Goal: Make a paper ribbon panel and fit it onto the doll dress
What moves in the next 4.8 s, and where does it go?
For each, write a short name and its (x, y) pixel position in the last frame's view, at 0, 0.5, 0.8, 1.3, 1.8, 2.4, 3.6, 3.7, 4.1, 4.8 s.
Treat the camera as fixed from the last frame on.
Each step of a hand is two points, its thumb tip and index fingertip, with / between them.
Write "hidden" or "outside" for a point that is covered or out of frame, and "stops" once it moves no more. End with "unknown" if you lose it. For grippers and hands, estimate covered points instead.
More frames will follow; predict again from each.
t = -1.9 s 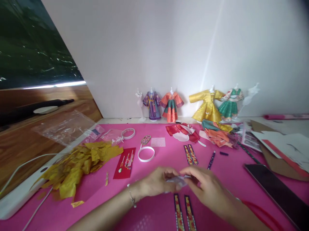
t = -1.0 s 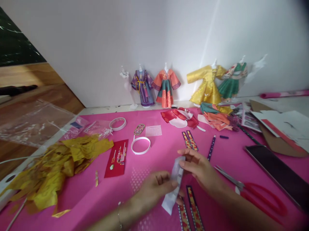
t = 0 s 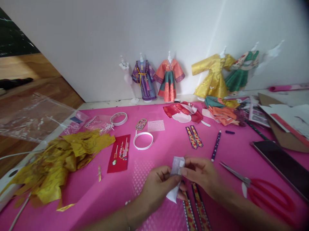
left hand: (185, 176)/(178, 181) (188, 181)/(178, 185) (188, 179)/(181, 185) (187, 175)/(181, 181) (189, 178)/(182, 182) (187, 177)/(183, 181) (187, 178)/(178, 182) (186, 178)/(177, 183) (188, 181)/(177, 185) (187, 179)/(178, 183)
right hand: (179, 169)/(183, 177) (187, 155)/(188, 171) (180, 165)/(183, 176) (178, 168)/(182, 176) (179, 165)/(183, 174) (179, 166)/(185, 174) (178, 167)/(180, 175) (177, 169)/(180, 176) (179, 165)/(182, 174) (176, 171)/(181, 176)

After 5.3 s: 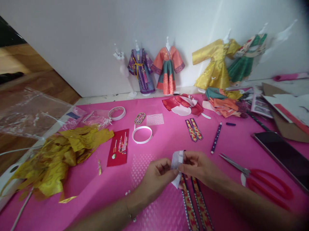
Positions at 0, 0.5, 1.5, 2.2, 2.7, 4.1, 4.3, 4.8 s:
left hand: (185, 171)/(178, 174) (185, 172)/(179, 174) (184, 173)/(179, 174) (185, 174)/(180, 176) (185, 173)/(181, 176) (179, 165)/(173, 173) (178, 167)/(172, 174) (177, 169)/(171, 177)
right hand: (174, 168)/(179, 170) (175, 170)/(179, 171) (175, 174)/(180, 173) (175, 177)/(179, 173) (176, 175)/(180, 174) (180, 167)/(176, 170) stops

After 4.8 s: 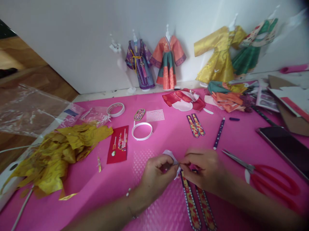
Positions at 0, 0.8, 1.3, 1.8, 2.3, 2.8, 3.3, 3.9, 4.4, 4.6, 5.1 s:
wide white-backed paper band: (174, 161) (172, 162) (174, 162) (177, 159) (178, 156) (174, 166) (175, 166) (177, 167) (178, 168) stops
small white tape backing scrap: hidden (189, 146) (191, 142) (189, 142) (186, 143) stops
left hand: (178, 166)/(172, 174) (175, 161)/(172, 163) (179, 165)/(175, 167) (180, 159)/(177, 166) (182, 166)/(180, 167) (178, 159)/(179, 166) (177, 159)/(178, 164) (182, 164)/(178, 169) (184, 166)/(177, 168) (184, 167)/(179, 169) (187, 171)/(178, 173)
right hand: (183, 164)/(182, 171) (188, 145)/(188, 150) (191, 142)/(190, 144) (199, 141)/(199, 145) (198, 141)/(199, 147) (188, 141)/(188, 146) (188, 145)/(188, 147) (178, 162)/(184, 164) (178, 167)/(184, 167) (180, 169)/(186, 169) (177, 165)/(184, 168)

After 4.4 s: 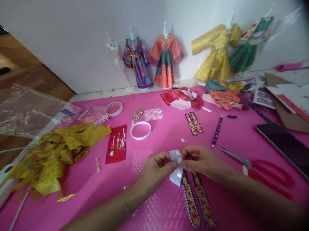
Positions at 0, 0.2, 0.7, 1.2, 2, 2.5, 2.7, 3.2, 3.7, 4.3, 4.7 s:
left hand: (183, 163)/(176, 166) (183, 165)/(178, 167) (186, 168)/(177, 171) (185, 168)/(178, 168) (186, 171)/(181, 169) (187, 172)/(181, 169) (186, 170)/(181, 169) (186, 171)/(181, 170) (185, 169)/(179, 169) stops
right hand: (177, 165)/(182, 165) (179, 167)/(185, 167) (176, 163)/(183, 165) (178, 168)/(183, 168) (179, 169)/(184, 170) stops

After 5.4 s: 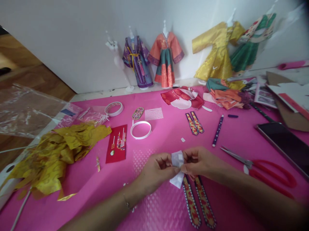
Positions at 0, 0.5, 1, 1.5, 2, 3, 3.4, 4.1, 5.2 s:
wide white-backed paper band: (178, 168) (177, 167) (173, 162) (174, 163) (174, 163) (173, 164) (169, 157) (170, 153) (165, 152)
left hand: (188, 172)/(180, 169) (185, 170)/(179, 168) (180, 161)/(173, 163) (181, 164)/(172, 167) (182, 165)/(173, 168) (174, 156)/(172, 158) (170, 147)/(168, 149) (171, 148)/(172, 145) (166, 145)/(166, 142)
right hand: (181, 172)/(185, 172) (179, 169)/(182, 172) (182, 162)/(177, 164) (181, 163)/(180, 170) (183, 163)/(183, 171) (189, 144)/(189, 147) (191, 141)/(190, 143) (190, 138)/(189, 141) (188, 166)/(185, 169)

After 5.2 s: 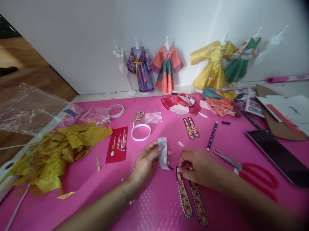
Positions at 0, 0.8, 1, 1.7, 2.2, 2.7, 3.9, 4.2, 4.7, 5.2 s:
wide white-backed paper band: (163, 153) (169, 157) (168, 155) (167, 157) (167, 154) (168, 153) (165, 152) (166, 153) (169, 154) (170, 156)
long floral paper ribbon with navy border: (183, 192) (179, 163) (178, 164) (179, 164) (184, 154) (183, 154) (179, 161) (177, 158) (176, 158) (179, 152)
left hand: (165, 147)/(165, 144) (166, 150)/(172, 147) (165, 149)/(170, 145) (161, 148)/(170, 150) (163, 149)/(171, 145) (172, 156)/(170, 149) (176, 161)/(169, 148) (173, 157)/(169, 148) (174, 160)/(174, 152) (173, 162)/(175, 148)
right hand: (184, 167)/(182, 170) (184, 155)/(182, 154) (182, 162)/(181, 163) (177, 157)/(174, 168) (178, 157)/(183, 158) (179, 155)/(184, 159) (172, 166)/(180, 165) (176, 157)/(182, 164) (175, 159)/(181, 165) (178, 152)/(184, 159)

